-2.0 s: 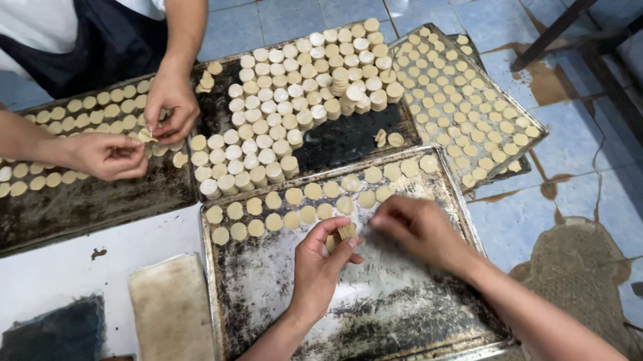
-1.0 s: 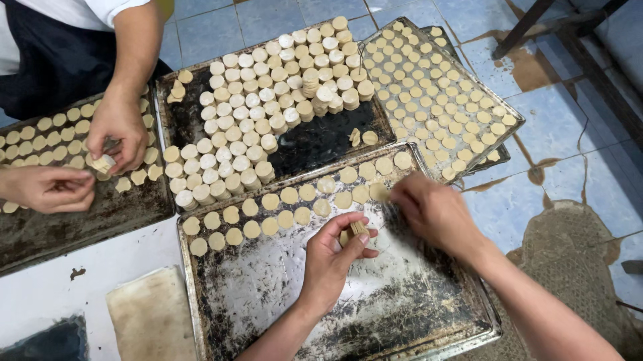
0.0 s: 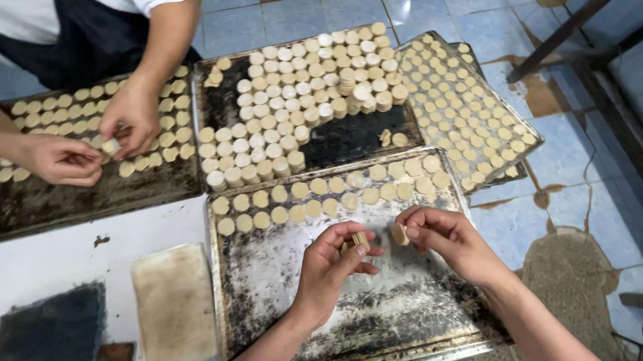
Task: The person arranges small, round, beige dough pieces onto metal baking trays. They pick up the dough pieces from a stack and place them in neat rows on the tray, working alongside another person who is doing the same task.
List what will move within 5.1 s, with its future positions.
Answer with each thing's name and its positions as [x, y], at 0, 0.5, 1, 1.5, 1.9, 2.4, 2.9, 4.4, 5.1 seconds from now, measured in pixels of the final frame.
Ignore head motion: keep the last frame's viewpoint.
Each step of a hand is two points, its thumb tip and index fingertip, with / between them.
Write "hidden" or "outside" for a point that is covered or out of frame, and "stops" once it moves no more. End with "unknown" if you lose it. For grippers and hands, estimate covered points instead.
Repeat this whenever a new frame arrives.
stack of beige dough discs: [359, 242] [286, 285] [203, 295] [212, 285] [221, 280] [250, 273] [258, 284] hidden hidden
round beige dough disc: [400, 235] [305, 244] [219, 253] [228, 247] stops
left hand: [361, 248]/[364, 232] [280, 286]/[296, 284] [198, 302]/[198, 288] [217, 290]/[220, 291] [220, 288]/[226, 289] [247, 286]/[253, 288] [255, 282]/[260, 250] [257, 258]/[256, 252] [212, 259]/[208, 261]
right hand: [407, 227]/[405, 235] [310, 253]/[312, 260] [211, 253]/[222, 251] [225, 284]/[229, 282] [242, 252]/[255, 254] [258, 262]/[260, 262] [307, 246]/[321, 245] [346, 228]/[360, 228] [231, 224]/[247, 221]

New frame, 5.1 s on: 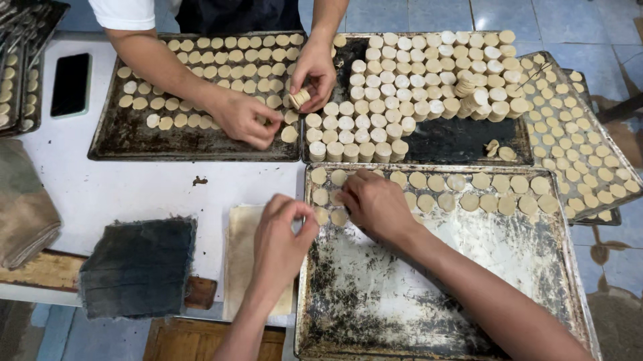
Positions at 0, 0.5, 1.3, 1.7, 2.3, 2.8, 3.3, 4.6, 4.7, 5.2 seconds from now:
stack of beige dough discs: [408, 125] [408, 125] [424, 207] [408, 251] [426, 254] [460, 257] [476, 265] [497, 256] [499, 259] [507, 255]
left hand: [317, 223]/[313, 224] [370, 255]/[362, 248] [407, 264]/[400, 221] [415, 265]/[414, 240] [435, 264]/[438, 245] [472, 268]/[475, 248] [484, 278]/[487, 259] [506, 266]/[508, 241] [509, 266]/[512, 242] [514, 266]/[509, 250]
right hand: [341, 195]/[354, 195] [430, 179]/[422, 174] [426, 215]/[415, 200] [432, 264]/[430, 260] [454, 259]/[454, 261] [482, 229]/[479, 232] [510, 230]/[504, 227] [538, 257]/[537, 255] [539, 264]/[537, 266] [568, 247]/[555, 252]

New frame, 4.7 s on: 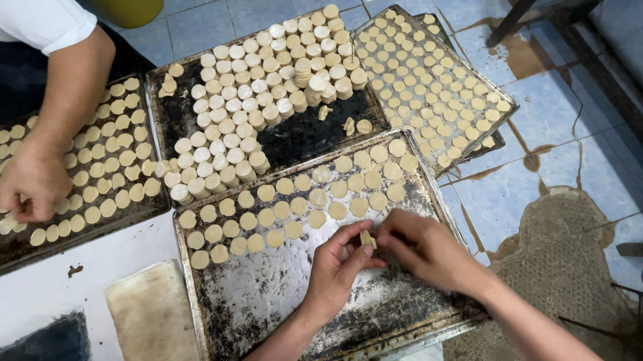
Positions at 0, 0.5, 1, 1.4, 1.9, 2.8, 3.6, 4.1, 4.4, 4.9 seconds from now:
stack of beige dough discs: [368, 240] [371, 235] [373, 235] [368, 243] [267, 311] [207, 313] hidden hidden hidden hidden
stack of beige dough discs: [258, 162] [258, 162] [258, 162] [258, 162] [258, 162] [258, 162] [258, 162] [264, 170] [251, 204] [258, 303]
round beige dough disc: hidden hidden hidden hidden [295, 259] [202, 285] stops
left hand: [370, 247]/[373, 221] [371, 246]/[366, 231] [376, 242]/[373, 242] [368, 250]/[370, 250] [259, 316]/[267, 318] [209, 324]/[215, 325] [242, 327]/[260, 309] [251, 326]/[264, 305] [248, 317]/[230, 283] [270, 314]/[267, 285]
right hand: [391, 237]/[392, 239] [411, 212]/[404, 219] [391, 232]/[391, 231] [386, 252]/[387, 252] [300, 263]/[300, 259] [212, 314]/[221, 306] [281, 204]/[294, 199] [261, 173]/[277, 165] [250, 205]/[261, 184] [280, 307]/[283, 300]

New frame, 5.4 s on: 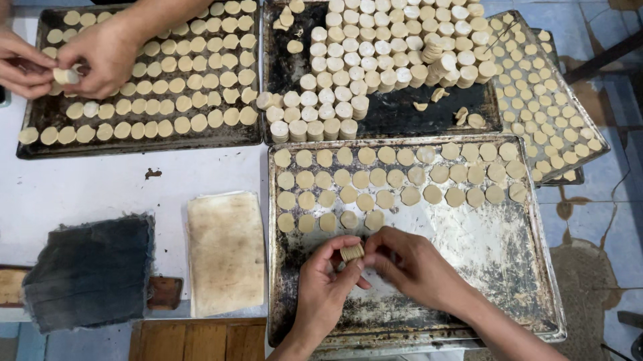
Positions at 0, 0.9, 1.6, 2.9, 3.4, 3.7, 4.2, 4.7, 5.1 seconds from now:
stack of beige dough discs: [352, 253] [391, 249] [423, 252] [455, 247] [464, 243] [480, 246] [448, 258] [309, 278] [265, 285]
round beige dough disc: hidden hidden hidden hidden hidden hidden hidden [364, 233] [282, 248]
left hand: [360, 264]/[359, 241] [398, 260]/[399, 238] [427, 263]/[432, 239] [453, 258]/[448, 251] [459, 254]/[455, 256] [476, 257]/[473, 260] [443, 268]/[446, 269] [304, 282]/[309, 282] [265, 289]/[274, 288]
right hand: [375, 256]/[378, 253] [417, 250]/[418, 247] [455, 234]/[453, 232] [472, 250]/[470, 250] [503, 228]/[508, 227] [519, 232]/[519, 230] [472, 264]/[472, 264] [367, 245]/[367, 241] [283, 264]/[293, 262]

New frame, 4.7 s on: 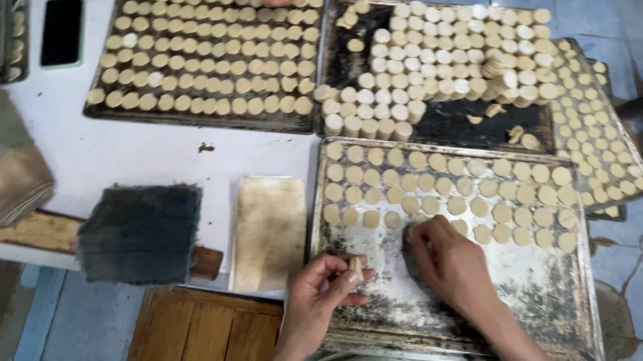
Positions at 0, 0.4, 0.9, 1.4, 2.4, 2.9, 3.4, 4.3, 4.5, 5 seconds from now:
stack of beige dough discs: [356, 268] [313, 268] [326, 271] hidden hidden hidden hidden hidden hidden hidden
stack of beige dough discs: [415, 110] [415, 110] [415, 110] [415, 110] [411, 109] [380, 272] [373, 275] [407, 280] [423, 278] [444, 284]
round beige dough disc: [410, 233] [326, 236] [324, 245] stops
round beige dough disc: hidden hidden [348, 253] [364, 247] stops
left hand: [349, 271]/[353, 273] [308, 273]/[317, 273] [320, 274]/[327, 280] [323, 277]/[335, 274] [375, 301]/[381, 285] [388, 286]/[386, 251] [385, 287]/[385, 257] [419, 290]/[422, 262] [433, 290]/[435, 263] [455, 295]/[458, 269]
right hand: [415, 244]/[415, 241] [329, 251]/[338, 250] [354, 254]/[357, 256] [390, 252]/[409, 256] [408, 125]/[414, 107] [404, 281]/[400, 263] [414, 267]/[413, 264] [450, 272]/[451, 270] [455, 281]/[452, 278] [479, 284]/[483, 281]

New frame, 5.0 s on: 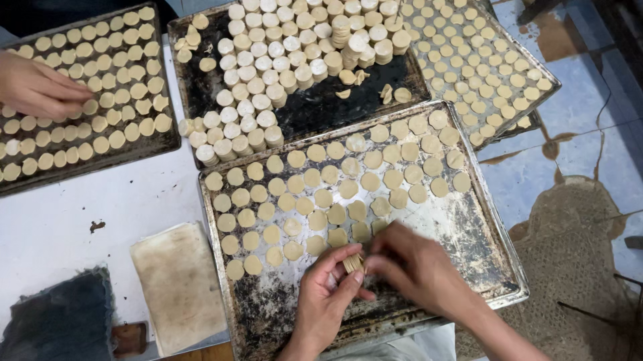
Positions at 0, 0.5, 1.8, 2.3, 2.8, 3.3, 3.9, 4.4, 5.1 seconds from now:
stack of beige dough discs: [353, 264] [376, 258] [436, 249] [447, 253] [433, 251] hidden hidden hidden hidden
left hand: [361, 273]/[361, 245] [382, 270]/[386, 240] [433, 258]/[433, 232] [440, 261]/[438, 261] [430, 260]/[432, 263] [403, 257]/[404, 244] [407, 301]/[401, 264] [332, 327]/[322, 302] [261, 330]/[227, 297]
right hand: [374, 256]/[383, 250] [417, 248]/[415, 250] [453, 244]/[452, 240] [469, 255]/[466, 250] [464, 247]/[467, 241] [445, 236]/[450, 232] [425, 266]/[417, 250] [292, 125]/[295, 106] [253, 243]/[251, 220]

